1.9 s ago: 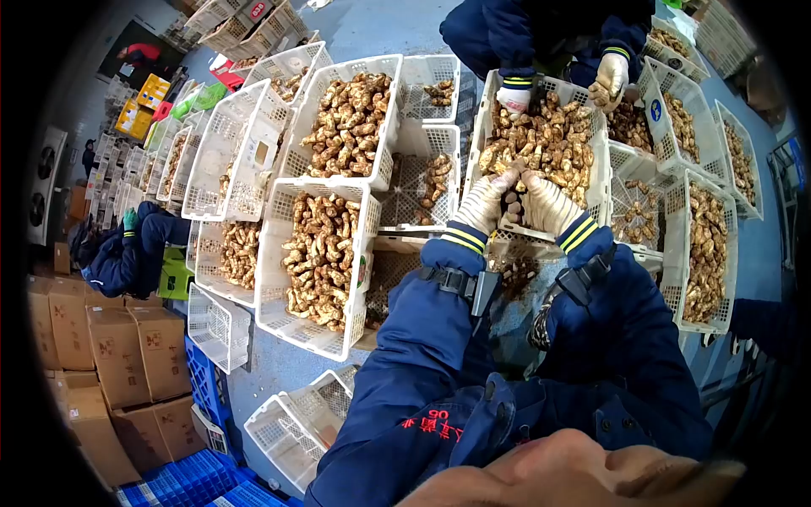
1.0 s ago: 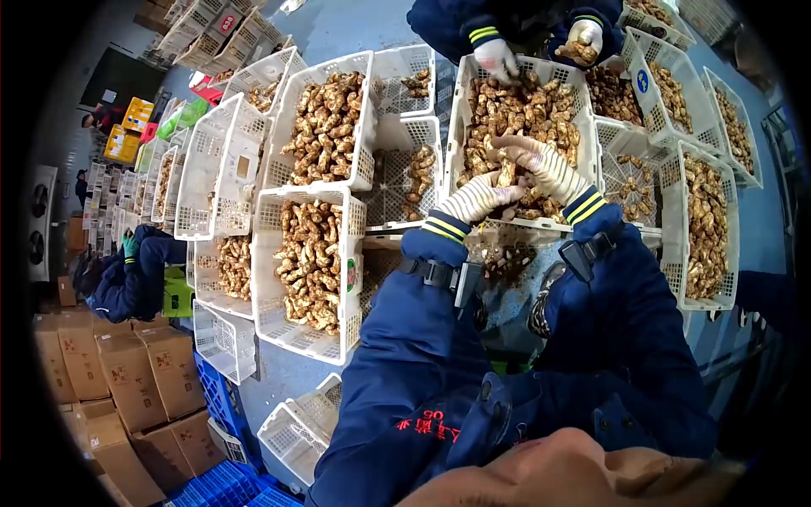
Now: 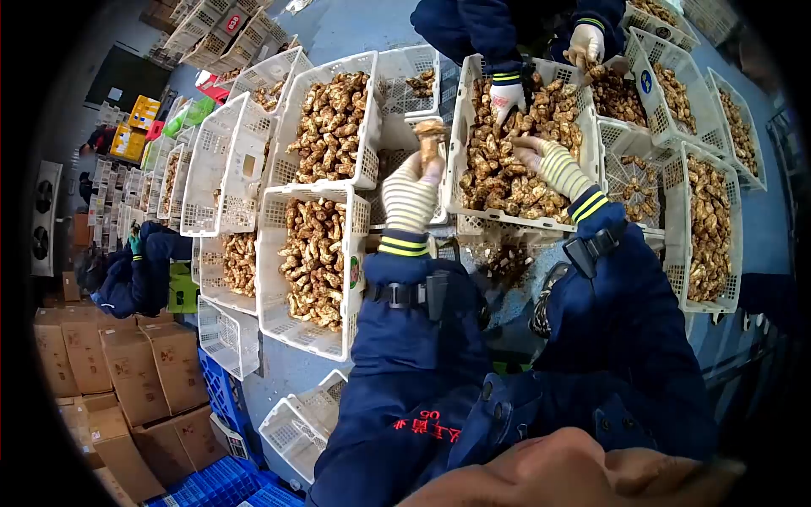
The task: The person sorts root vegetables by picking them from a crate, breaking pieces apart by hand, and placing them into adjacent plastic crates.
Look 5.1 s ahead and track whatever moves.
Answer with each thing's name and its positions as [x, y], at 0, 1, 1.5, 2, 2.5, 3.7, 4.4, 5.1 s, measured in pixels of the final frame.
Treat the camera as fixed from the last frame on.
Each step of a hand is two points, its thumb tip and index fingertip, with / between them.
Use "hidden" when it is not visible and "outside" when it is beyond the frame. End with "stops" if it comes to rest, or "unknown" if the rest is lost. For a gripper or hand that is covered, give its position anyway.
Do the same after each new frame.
bunch of brown-capped mushrooms: hidden [479, 179] [484, 189] [448, 179] [461, 184] [472, 177] [482, 188] [439, 182]
small tan mushroom: hidden hidden hidden hidden [503, 151] [517, 152] [635, 275] hidden
left hand: [438, 158]/[434, 155] [493, 180]/[482, 163] [477, 164]/[479, 153] [448, 161]/[450, 156] [452, 167]/[453, 160] [442, 157]/[460, 155] [455, 158]/[482, 159] [415, 155]/[420, 165]
right hand: [516, 153]/[514, 142] [511, 157]/[497, 142] [532, 197]/[527, 180] [508, 208]/[507, 199] [493, 151]/[493, 127] [517, 144]/[500, 158] [635, 278]/[644, 276] [525, 191]/[517, 179]

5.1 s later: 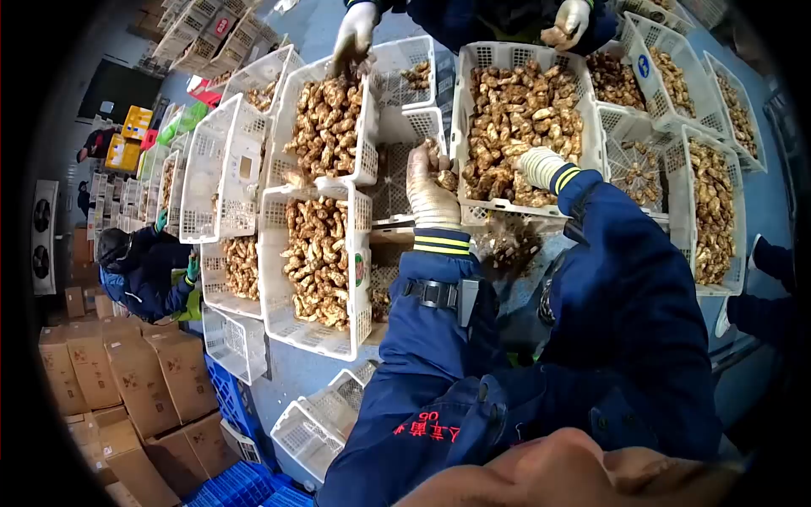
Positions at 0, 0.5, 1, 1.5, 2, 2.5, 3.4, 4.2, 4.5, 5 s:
bunch of brown-capped mushrooms: [444, 174] [441, 170] [469, 164] [482, 182] [488, 174] [458, 156] [465, 157] [471, 158] [441, 176] [423, 181]
left hand: [417, 147]/[423, 158] [424, 149]/[419, 148] [462, 152]/[456, 142] [480, 151]/[486, 140] [473, 145]/[480, 134] [426, 137]/[440, 125] [452, 138]/[449, 131] [469, 151]/[459, 137] [422, 162]/[426, 151] [382, 169]/[419, 147]
right hand: [529, 179]/[520, 168] [503, 186]/[495, 180] [509, 139]/[501, 135] [488, 142]/[473, 130] [481, 162]/[481, 128] [528, 138]/[527, 130] [505, 113]/[506, 111] [494, 161]/[489, 155] [455, 147]/[461, 134] [414, 192]/[416, 156]

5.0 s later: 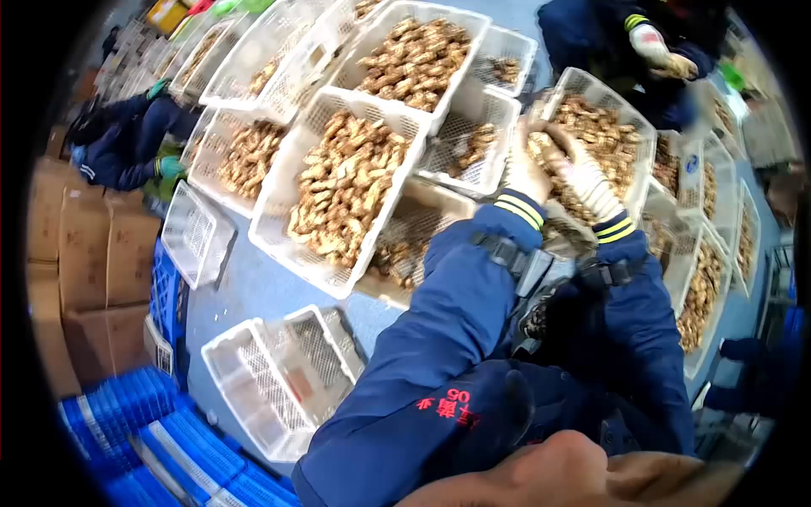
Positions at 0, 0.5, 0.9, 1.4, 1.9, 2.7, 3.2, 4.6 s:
bunch of brown-capped mushrooms: [542, 150] [615, 189] [499, 152] hidden hidden hidden hidden hidden
handful of tan mushrooms with dark caps: hidden hidden hidden hidden hidden [569, 173] [581, 150] [603, 205]
left hand: [514, 119]/[540, 122] [619, 164]/[616, 167] [511, 161]/[501, 138] [373, 176]/[351, 166] [417, 169]/[416, 167] [576, 161]/[567, 155] [587, 142]/[574, 128] [616, 171]/[615, 167]
right hand: [546, 153]/[545, 127] [605, 200]/[620, 157] [647, 273]/[656, 264] [631, 292]/[638, 288] [641, 276]/[648, 269] [581, 169]/[581, 166] [611, 166]/[594, 165] [631, 174]/[604, 174]

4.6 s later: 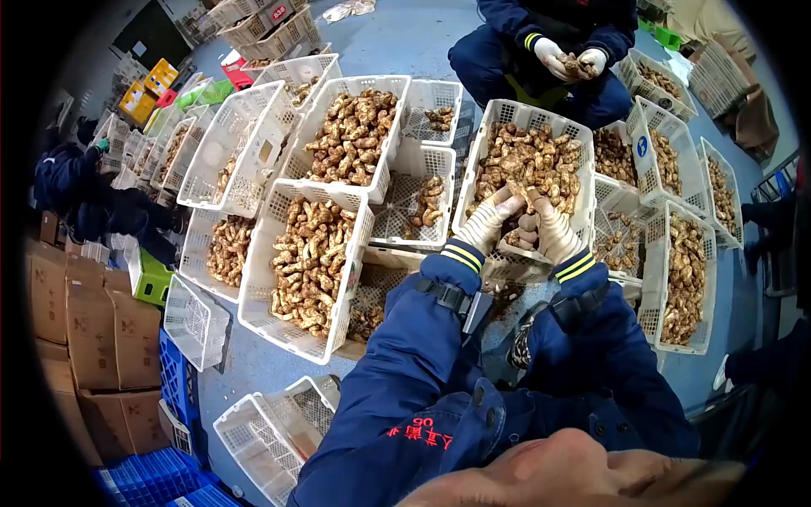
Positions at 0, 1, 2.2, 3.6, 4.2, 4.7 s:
handful of tan mushrooms with dark caps: [523, 229] [533, 222] [476, 203] [483, 200] [533, 233] [563, 248]
left hand: [521, 195]/[524, 190] [517, 195]/[510, 180] [474, 188]/[471, 183] [484, 195]/[482, 182] [543, 209]/[546, 196] [571, 240]/[585, 219]
right hand: [542, 191]/[518, 200] [544, 192]/[531, 200] [519, 194]/[519, 191] [525, 183]/[529, 182] [557, 240]/[580, 219] [560, 258]/[580, 245]

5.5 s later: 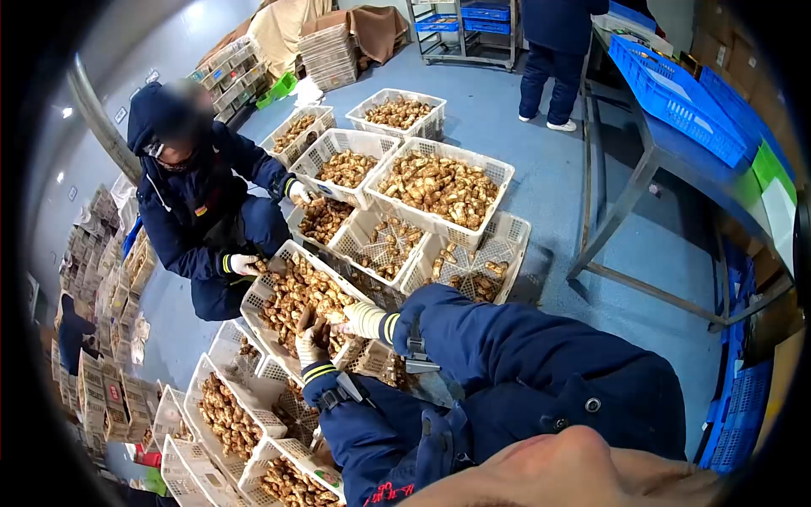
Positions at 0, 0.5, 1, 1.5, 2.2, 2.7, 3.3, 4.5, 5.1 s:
handful of tan mushrooms with dark caps: [326, 335] [327, 333] [299, 347] [297, 352] [268, 371] [289, 336] [285, 345] hidden hidden
left hand: [316, 326]/[308, 309] [321, 320]/[317, 312] [278, 338]/[284, 331] [282, 340]/[288, 332] [242, 374]/[243, 361] [270, 348]/[279, 335] [274, 351]/[272, 346] [300, 345]/[295, 344] [298, 349]/[288, 350]
right hand: [334, 331]/[348, 318] [342, 337]/[349, 321] [308, 330]/[308, 328] [300, 343]/[298, 341] [291, 335]/[290, 341] [296, 337]/[286, 317] [293, 332]/[288, 324] [322, 328]/[319, 324] [324, 331]/[337, 323]

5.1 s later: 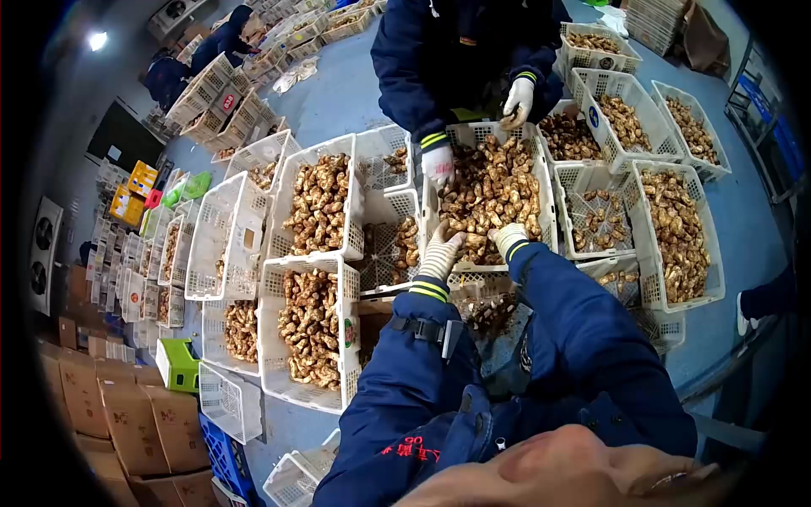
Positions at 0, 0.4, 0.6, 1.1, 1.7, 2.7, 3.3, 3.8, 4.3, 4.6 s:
cluster of brown mushrooms: hidden hidden hidden [461, 222] [440, 221] [465, 260] [463, 255] [450, 254] [456, 248] [454, 249]
left hand: [461, 232]/[447, 218] [462, 232]/[451, 220] [463, 232]/[453, 219] [464, 229]/[455, 213] [451, 221]/[434, 209] [441, 221]/[430, 218] [442, 220]/[431, 214] [427, 221]/[424, 212] [445, 221]/[437, 205] [439, 218]/[440, 210]
right hand: [489, 231]/[505, 236] [503, 242]/[502, 225] [501, 230]/[497, 220] [492, 217]/[494, 219] [504, 221]/[512, 217] [458, 236]/[455, 240] [457, 232]/[457, 228] [451, 228]/[445, 243] [455, 237]/[459, 235] [456, 231]/[451, 239]

